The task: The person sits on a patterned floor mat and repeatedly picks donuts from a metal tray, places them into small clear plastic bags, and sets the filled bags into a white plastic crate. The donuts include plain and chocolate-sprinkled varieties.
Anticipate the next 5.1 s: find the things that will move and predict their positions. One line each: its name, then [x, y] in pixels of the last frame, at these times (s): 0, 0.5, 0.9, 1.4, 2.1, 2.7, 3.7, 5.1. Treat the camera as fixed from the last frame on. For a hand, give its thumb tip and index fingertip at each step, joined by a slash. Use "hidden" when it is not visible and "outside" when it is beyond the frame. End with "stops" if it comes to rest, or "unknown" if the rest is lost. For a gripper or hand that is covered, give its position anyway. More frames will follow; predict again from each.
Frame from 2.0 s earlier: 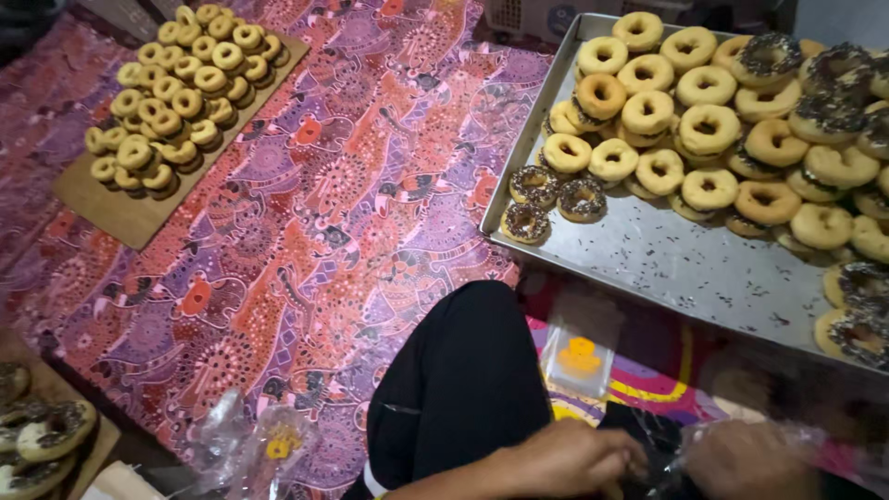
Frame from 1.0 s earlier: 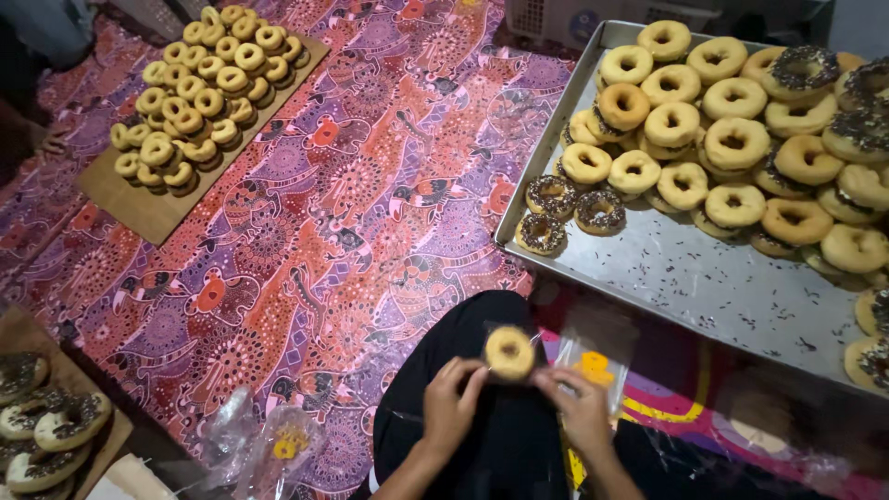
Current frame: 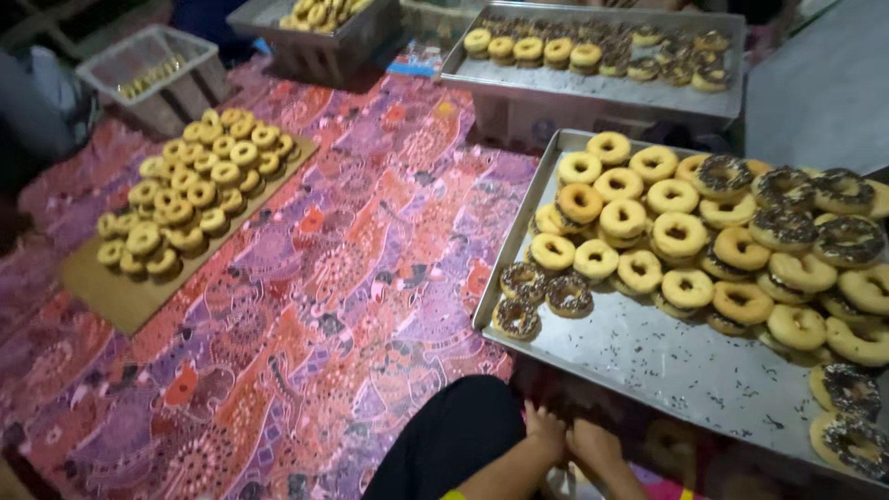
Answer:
chocolate-sprinkled donut: [568, 294] [568, 294] [568, 294] [584, 322] [580, 418] outside [502, 462] hidden
clear plastic bag with yellow logo: hidden [567, 480] [515, 420] [505, 382] [587, 431] outside [502, 463] hidden
left hand: [569, 461]/[562, 422] [565, 460]/[559, 421] [497, 400]/[516, 396] [485, 359]/[512, 351] [598, 439]/[602, 423] outside [486, 483]/[485, 477] [567, 431]/[541, 405]
right hand: [565, 424]/[575, 422] [567, 434]/[574, 433] [541, 489]/[540, 440] [570, 345]/[619, 294] [612, 493]/[671, 429] outside [544, 484]/[537, 479] [567, 452]/[575, 418]

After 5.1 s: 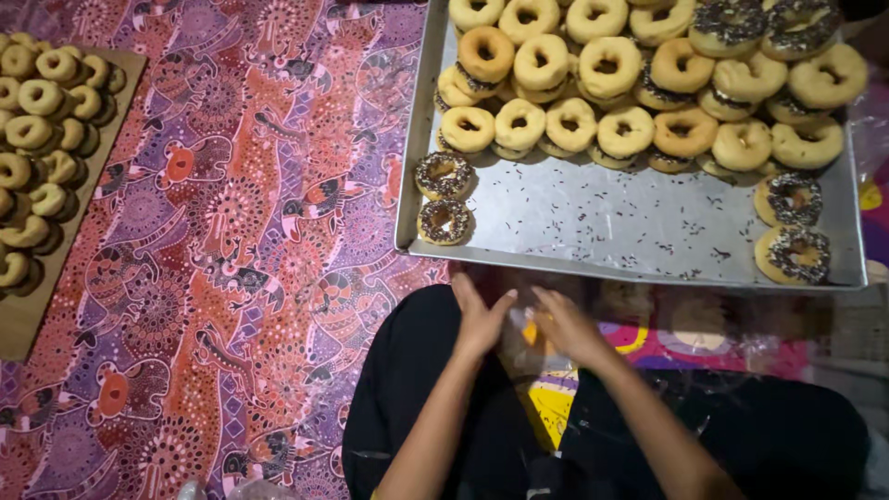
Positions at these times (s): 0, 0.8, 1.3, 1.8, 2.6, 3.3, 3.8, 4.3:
chocolate-sprinkled donut: [444, 222] [498, 264] [529, 315] [587, 421] [559, 478] [607, 302] [585, 322] outside
clear plastic bag with yellow logo: [525, 331] [436, 302] [523, 313] [584, 396] [557, 460] [602, 303] [578, 323] outside
left hand: [516, 299]/[487, 279] [409, 285]/[436, 268] [530, 318]/[539, 295] [579, 382]/[587, 366] [534, 415]/[554, 401] [576, 319]/[561, 306] [581, 318]/[586, 319] [659, 423]/[717, 480]
right hand: [519, 319]/[521, 283] [517, 283]/[534, 217] [572, 369]/[624, 324] [614, 385]/[609, 364] [563, 422]/[552, 404] [609, 311]/[618, 305] [684, 363]/[679, 325] outside

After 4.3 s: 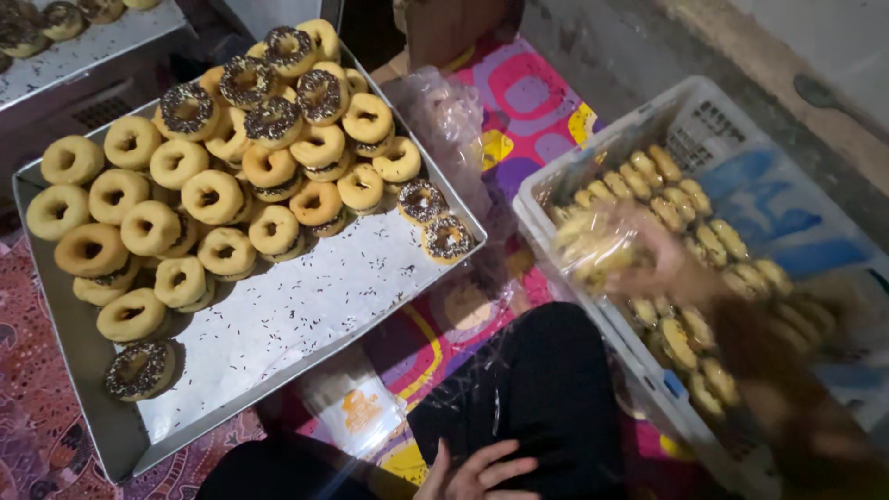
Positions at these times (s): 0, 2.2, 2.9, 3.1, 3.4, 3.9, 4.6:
metal tray of donuts: [236, 229] [237, 344] [188, 293] [147, 273] [186, 250] [155, 320] [155, 320]
clear plastic bag with yellow logo: [354, 406] [354, 406] [354, 406] [354, 406] [354, 406] [354, 406] [374, 421]
left hand: [441, 443]/[511, 447] outside outside [181, 486]/[159, 482] [111, 449]/[105, 430] [121, 492]/outside [341, 426]/[310, 404]
right hand: [602, 297]/[590, 222] [468, 207]/[467, 196] [406, 385]/[397, 390] [385, 249]/[392, 238] [430, 172]/[441, 163] [413, 185]/[418, 179] [340, 412]/[350, 403]

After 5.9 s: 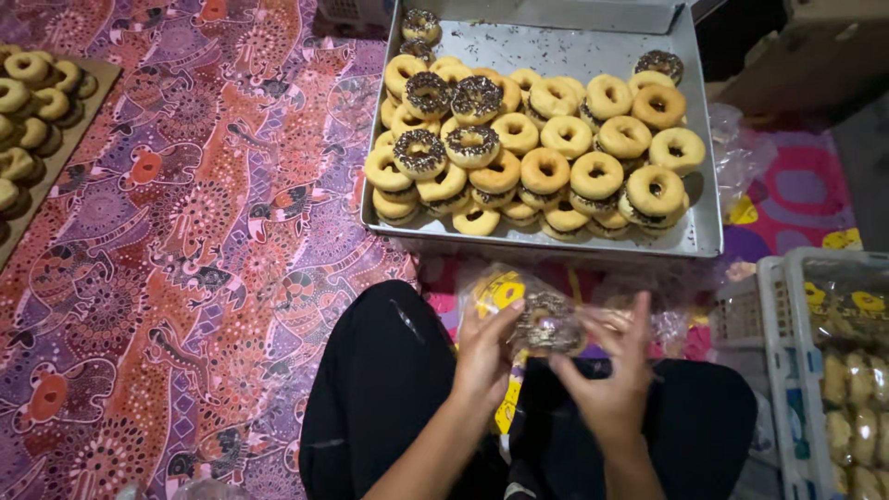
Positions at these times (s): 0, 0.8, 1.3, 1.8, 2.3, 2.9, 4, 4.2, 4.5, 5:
chocolate-sprinkled donut: [546, 322] [531, 395] [483, 436] [401, 356] [555, 300] stops
chocolate-sprinkled donut: [472, 144] [472, 144] [472, 144] [472, 144] [472, 144] [472, 144] [506, 302] [540, 359] [548, 392] [516, 418]
clear plastic bag with yellow logo: [517, 308] [530, 379] [487, 440] [403, 358] [555, 300] stops
clear plastic bag with yellow logo: hidden [479, 311] [479, 311] [479, 311] [477, 314] [442, 279] [506, 299] [541, 359] [549, 388] [516, 418]
left hand: [509, 303]/[497, 281] [513, 353]/[530, 352] [459, 383]/[486, 375] [381, 369]/[381, 368] [468, 330]/[453, 284] [412, 275]/[438, 270] [518, 304]/[502, 283] [525, 335]/[518, 307] [537, 360]/[547, 359] [506, 364]/[533, 363]
right hand: [550, 355]/[638, 296] [553, 367]/[548, 344] [482, 446]/[477, 422] [437, 360]/[437, 360] [488, 295]/[496, 292] [468, 315]/[465, 276] [557, 339]/[598, 304] [552, 337]/[551, 321] [562, 379]/[560, 360] [521, 429]/[514, 407]

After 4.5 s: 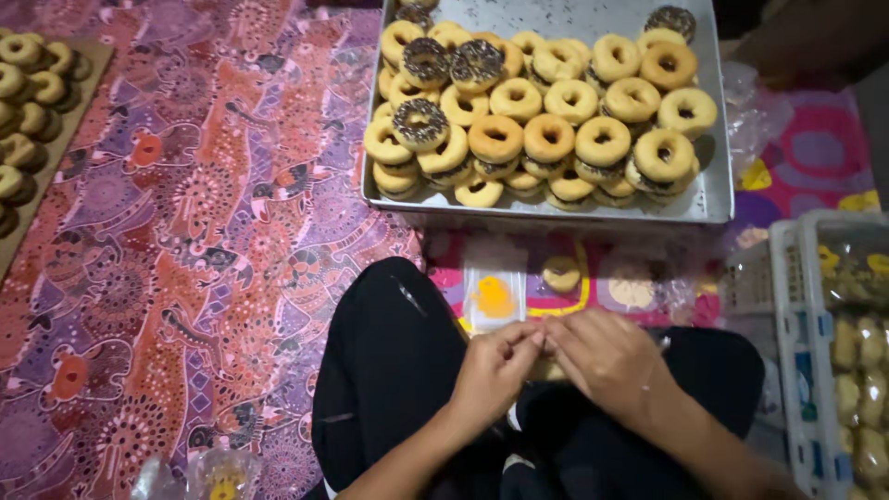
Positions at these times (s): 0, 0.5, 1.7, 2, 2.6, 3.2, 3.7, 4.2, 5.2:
chocolate-sprinkled donut: [547, 367] [513, 390] [430, 347] [557, 285] [568, 273] stops
chocolate-sprinkled donut: [420, 124] [420, 124] [420, 124] [420, 124] [420, 124] [455, 238] [496, 273] [553, 371] [437, 346]
clear plastic bag with yellow logo: [547, 361] [513, 389] [430, 346] [557, 285] [568, 273] stops
clear plastic bag with yellow logo: [493, 292] [493, 292] [493, 292] [493, 292] [472, 286] [386, 233] [496, 268] [551, 358] [437, 344]
left hand: [537, 335]/[547, 335] [504, 338]/[532, 337] [419, 360]/[412, 348] [473, 312]/[465, 281] [454, 279]/[431, 259] [367, 244]/[395, 231] [492, 266]/[492, 260] [532, 339]/[543, 339] [418, 356]/[412, 347]
right hand: [562, 354]/[559, 335] [523, 404]/[516, 383] [459, 345]/[467, 327] [554, 284]/[575, 282] [477, 303]/[474, 274] [463, 264]/[527, 182] [530, 303]/[571, 256] [566, 351]/[556, 330] [469, 349]/[469, 351]

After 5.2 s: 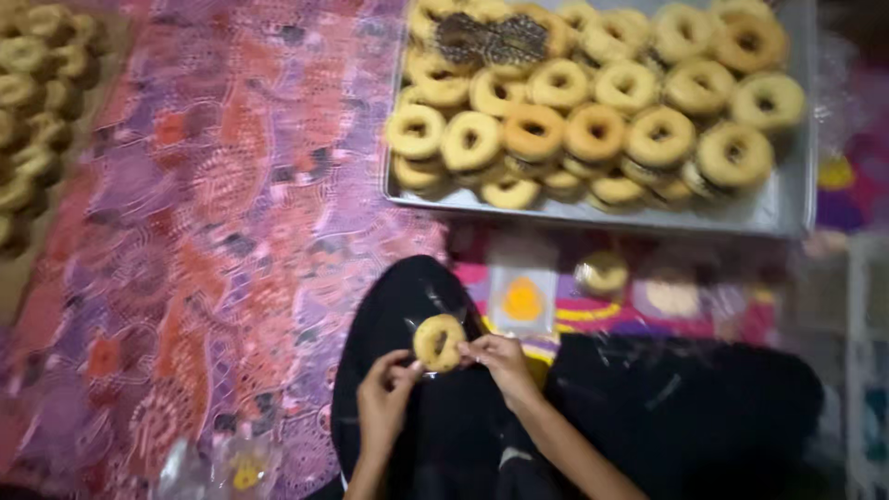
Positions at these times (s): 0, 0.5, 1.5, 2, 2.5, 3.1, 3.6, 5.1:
chocolate-sprinkled donut: [440, 343] [568, 268] outside outside outside stops
chocolate-sprinkled donut: [735, 154] [735, 154] [735, 154] [735, 154] [735, 154] [735, 154] [735, 154] [566, 284]
clear plastic bag with yellow logo: [440, 343] [568, 268] outside outside outside stops
clear plastic bag with yellow logo: [522, 294] [522, 294] [522, 294] [522, 294] [522, 294] [507, 309] [510, 308] [571, 294]
left hand: [420, 356]/[414, 345] [566, 260]/[556, 272] [594, 345]/[602, 349] [465, 262]/[453, 254] [422, 274]/[419, 269] [486, 314]/[473, 265] [489, 307]/[482, 270] [575, 288]/[576, 277]
right hand: [473, 344]/[474, 344] [588, 273]/[594, 269] outside outside outside [483, 277]/[480, 264] [491, 281]/[497, 275] [590, 341]/[620, 287]

